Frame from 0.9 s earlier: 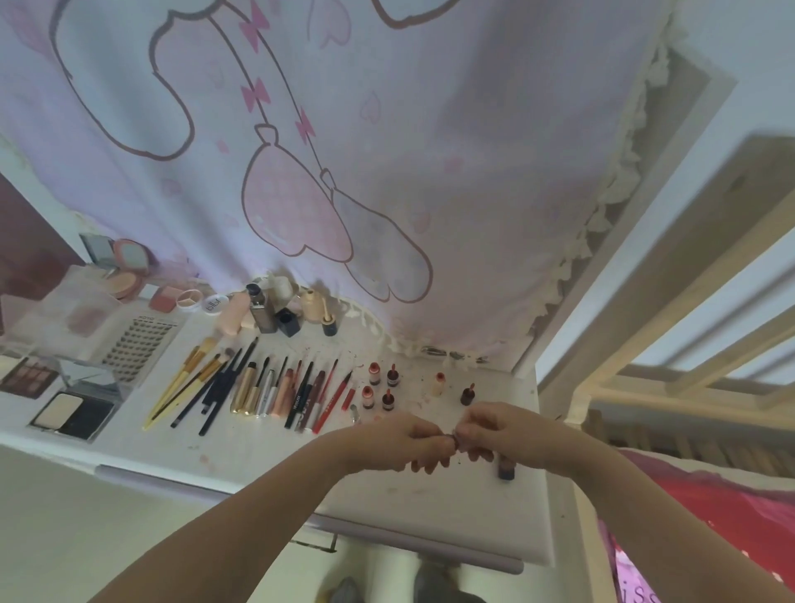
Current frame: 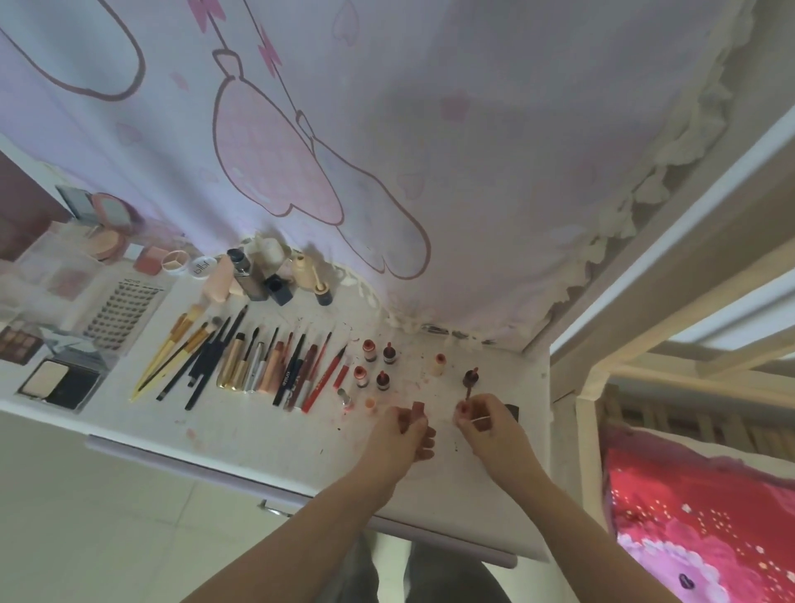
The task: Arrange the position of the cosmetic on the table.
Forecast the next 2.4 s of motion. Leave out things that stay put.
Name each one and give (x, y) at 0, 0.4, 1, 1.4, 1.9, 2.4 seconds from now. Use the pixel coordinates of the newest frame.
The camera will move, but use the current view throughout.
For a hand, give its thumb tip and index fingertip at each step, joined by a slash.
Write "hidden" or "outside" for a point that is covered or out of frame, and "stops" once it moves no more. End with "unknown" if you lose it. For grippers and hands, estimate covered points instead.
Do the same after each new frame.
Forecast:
pink lip gloss bottle: (417, 412) (429, 390) stops
pink lip gloss applicator cap: (466, 412) (455, 398) stops
dark cosmetic tube with pale tip: (508, 449) (508, 449) (508, 449) (450, 450) (409, 433) (412, 426)
black cosmetic tube cap: (512, 412) (512, 412) (512, 412) (470, 455) (456, 431) (449, 434)
left hand: (424, 410)/(423, 415) (430, 394)/(431, 382) (444, 453)/(443, 433) (466, 459)/(461, 467) (415, 449)/(418, 447) (417, 431)/(419, 424)
right hand: (455, 410)/(460, 406) (451, 401)/(452, 395) (495, 405)/(516, 409) (454, 427)/(466, 446) (456, 439)/(449, 421) (444, 438)/(446, 430)

